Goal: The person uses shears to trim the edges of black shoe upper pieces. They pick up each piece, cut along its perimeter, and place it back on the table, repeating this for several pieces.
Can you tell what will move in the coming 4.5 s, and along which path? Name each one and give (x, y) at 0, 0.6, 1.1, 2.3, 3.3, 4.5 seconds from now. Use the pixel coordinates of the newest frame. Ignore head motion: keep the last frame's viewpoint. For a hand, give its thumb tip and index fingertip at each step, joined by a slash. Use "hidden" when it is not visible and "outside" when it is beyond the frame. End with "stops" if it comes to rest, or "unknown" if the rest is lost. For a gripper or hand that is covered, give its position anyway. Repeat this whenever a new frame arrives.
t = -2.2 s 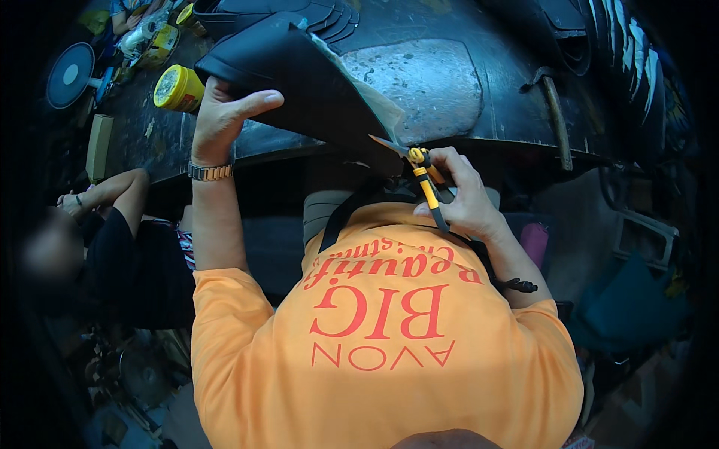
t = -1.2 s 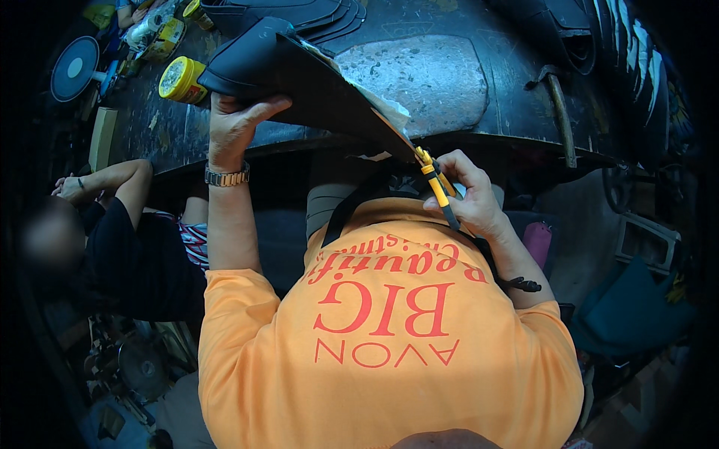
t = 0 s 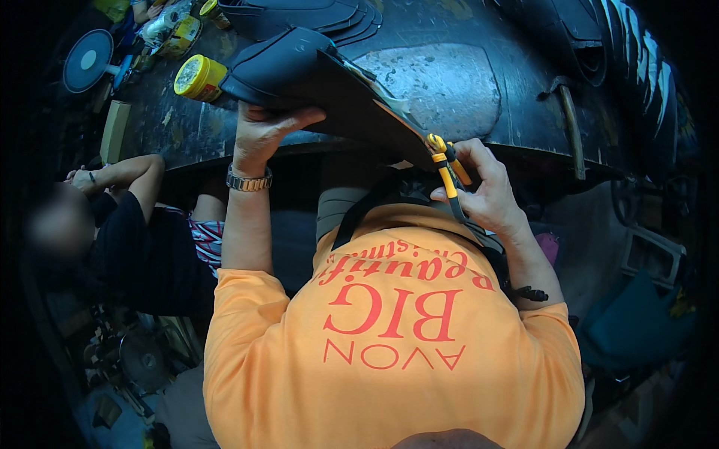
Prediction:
yellow and black shears: (437, 149) (432, 147) (435, 150) (501, 104) (523, 56) (518, 62)
black shoe upper: (331, 92) (327, 93) (331, 95) (392, 126) (314, 34) outside
left hand: (310, 122)/(298, 78) (324, 130)/(313, 83) (338, 135)/(331, 97) (401, 106)/(376, 130) (290, 23)/(277, 6) (377, 33)/(373, 15)
right hand: (434, 192)/(451, 162) (430, 195)/(451, 166) (431, 198)/(451, 174) (466, 149)/(487, 122) (505, 79)/(517, 79) (508, 88)/(521, 86)

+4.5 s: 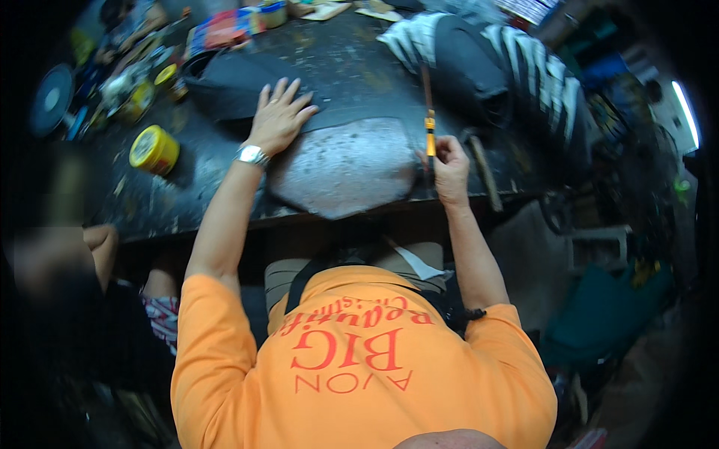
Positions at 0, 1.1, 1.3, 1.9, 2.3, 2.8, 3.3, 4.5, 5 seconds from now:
yellow and black shears: (430, 123) (514, 146) (489, 165) (463, 124) (452, 89) (515, 117) (416, 123) (384, 221) (386, 219)
black shoe upper: (463, 65) (436, 113) (417, 121) (331, 170) (333, 174) (330, 183) (341, 182) (313, 184) (312, 180)
black shoe upper: hidden hidden hidden (419, 118) (435, 110) (462, 87) stops
left hand: (310, 113)/(306, 95) (400, 135)/(409, 141) (388, 117)/(394, 117) (300, 150)/(303, 139) (305, 154)/(306, 142) (290, 164)/(300, 143) (316, 166)/(320, 142) (268, 143)/(267, 124) (265, 141)/(267, 128)
right hand: (423, 149)/(435, 145) (499, 172)/(511, 168) (474, 196)/(488, 189) (448, 157)/(465, 148) (463, 119)/(469, 106) (497, 134)/(499, 130) (385, 164)/(401, 140) (391, 257)/(373, 236) (384, 255)/(388, 241)

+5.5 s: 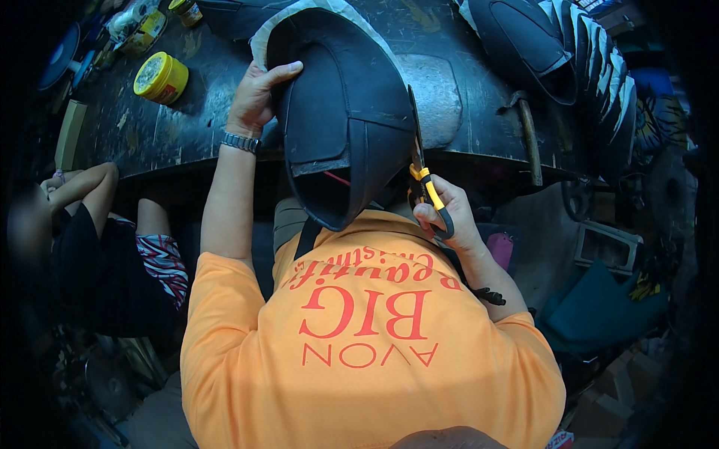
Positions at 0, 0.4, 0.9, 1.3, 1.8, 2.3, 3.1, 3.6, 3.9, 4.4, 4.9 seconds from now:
yellow and black shears: (420, 172) (422, 162) (423, 170) (425, 156) (425, 156) (427, 163) (434, 171) (432, 181) (433, 192) stops
black shoe upper: (342, 113) (343, 116) (340, 117) (340, 119) (343, 125) (348, 135) (341, 154) (342, 161) (329, 166) (323, 173) (332, 176)
left hand: (293, 67)/(292, 48) (294, 68)/(296, 47) (297, 68)/(297, 39) (307, 71)/(311, 40) (319, 76)/(324, 44) (332, 89)/(343, 55) (342, 121)/(370, 85) (344, 132)/(372, 100) (338, 142)/(369, 117) (346, 156)/(374, 140) (353, 160)/(371, 148)
right hand: (411, 209)/(421, 200) (413, 198)/(417, 186) (413, 206)/(422, 196) (418, 190)/(421, 182) (422, 188)/(421, 180) (429, 192)/(419, 184) (447, 207)/(423, 186) (451, 219)/(423, 199) (441, 226)/(434, 211) (447, 227)/(439, 215) (440, 226)/(439, 209)

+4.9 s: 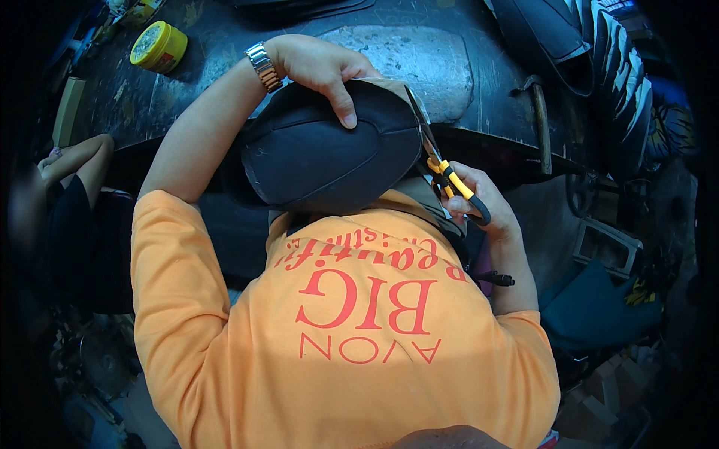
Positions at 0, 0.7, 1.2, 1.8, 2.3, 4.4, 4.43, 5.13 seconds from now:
yellow and black shears: (438, 166) (440, 161) (439, 154) (430, 142) (423, 141) (387, 131) (387, 132) (391, 140)
black shoe upper: (331, 146) (334, 97) (342, 66) (336, 62) (333, 60) (305, 83) stops
left hand: (355, 129)/(375, 118) (371, 92)/(379, 87) (385, 132)/(420, 95) (370, 122)/(399, 100) (378, 125)/(407, 98) (329, 162)/(357, 132) (332, 165)/(358, 134) (305, 49)/(294, 44)
right hand: (444, 206)/(443, 188) (443, 192)/(439, 188) (456, 168)/(438, 179) (446, 158)/(429, 171) (439, 156)/(420, 168) (403, 140)/(388, 162) (402, 142)/(389, 165) (381, 170)/(397, 167)

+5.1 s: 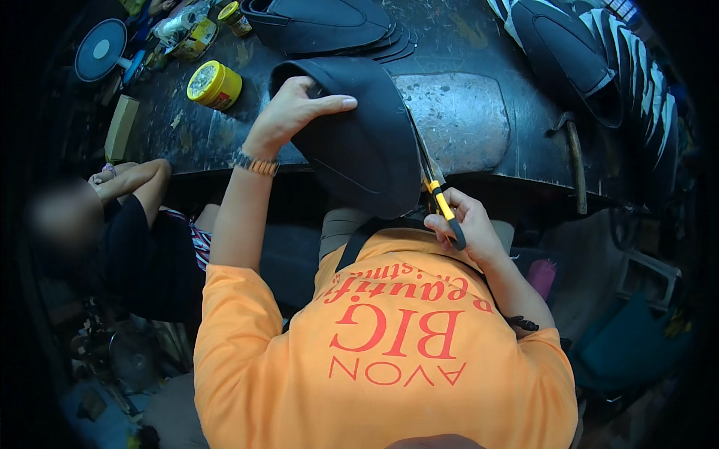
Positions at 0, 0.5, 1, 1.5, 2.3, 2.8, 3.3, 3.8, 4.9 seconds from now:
yellow and black shears: (434, 187) (435, 188) (429, 197) (430, 197) (428, 196) (425, 191) (454, 154) (499, 80) (615, 74)
black shoe upper: (354, 135) (332, 136) (313, 143) (312, 146) (331, 155) (333, 153) (334, 147) (303, 9) (309, 15)
black shoe upper: (565, 58) (565, 58) (565, 58) (565, 58) (565, 58) (565, 58) (565, 58) (565, 58) (570, 44)
left hand: (352, 103)/(342, 95) (322, 149)/(309, 99) (317, 161)/(303, 118) (316, 166)/(302, 120) (337, 177)/(329, 126) (340, 171)/(336, 125) (328, 134)/(321, 113) outside (396, 73)/(400, 58)
right hand: (424, 216)/(440, 213) (422, 228)/(448, 203) (419, 238)/(445, 214) (422, 239)/(447, 222) (415, 239)/(430, 207) (414, 232)/(425, 213) (438, 184)/(456, 177) (475, 98)/(489, 101) (617, 102)/(626, 95)

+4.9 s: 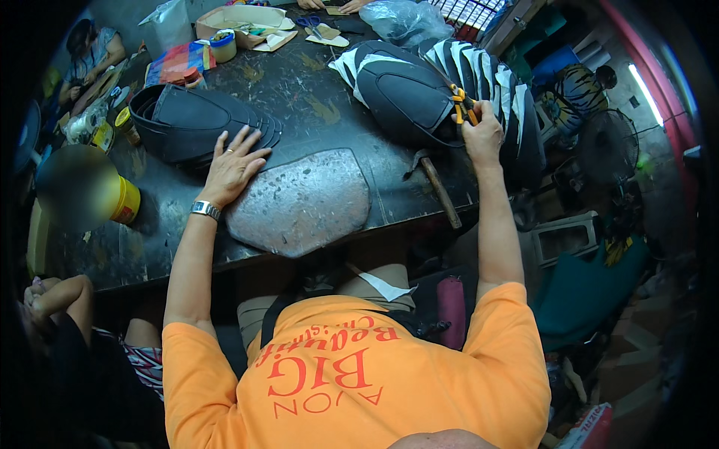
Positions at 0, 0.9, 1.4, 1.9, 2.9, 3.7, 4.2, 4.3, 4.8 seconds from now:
yellow and black shears: (458, 97) (381, 190) (345, 209) (330, 227) (364, 139) (330, 268) (333, 250) (336, 252) (342, 256)
black shoe upper: (404, 95) (324, 179) (273, 223) (274, 234) (287, 238) (257, 240) (271, 244) stops
left hand: (266, 165)/(268, 150) (270, 194)/(285, 193) (238, 218)/(246, 206) (244, 215)/(246, 192) (266, 203)/(263, 181) (206, 214)/(201, 188) (235, 212)/(235, 185) (236, 210)/(236, 183) (242, 210)/(239, 179)
right hand: (465, 120)/(472, 110) (375, 221)/(392, 212) (344, 247)/(358, 233) (350, 248)/(364, 233) (339, 176)/(352, 159) (338, 298)/(324, 276) (337, 279)/(327, 263) (340, 280)/(328, 265) (340, 285)/(343, 274)

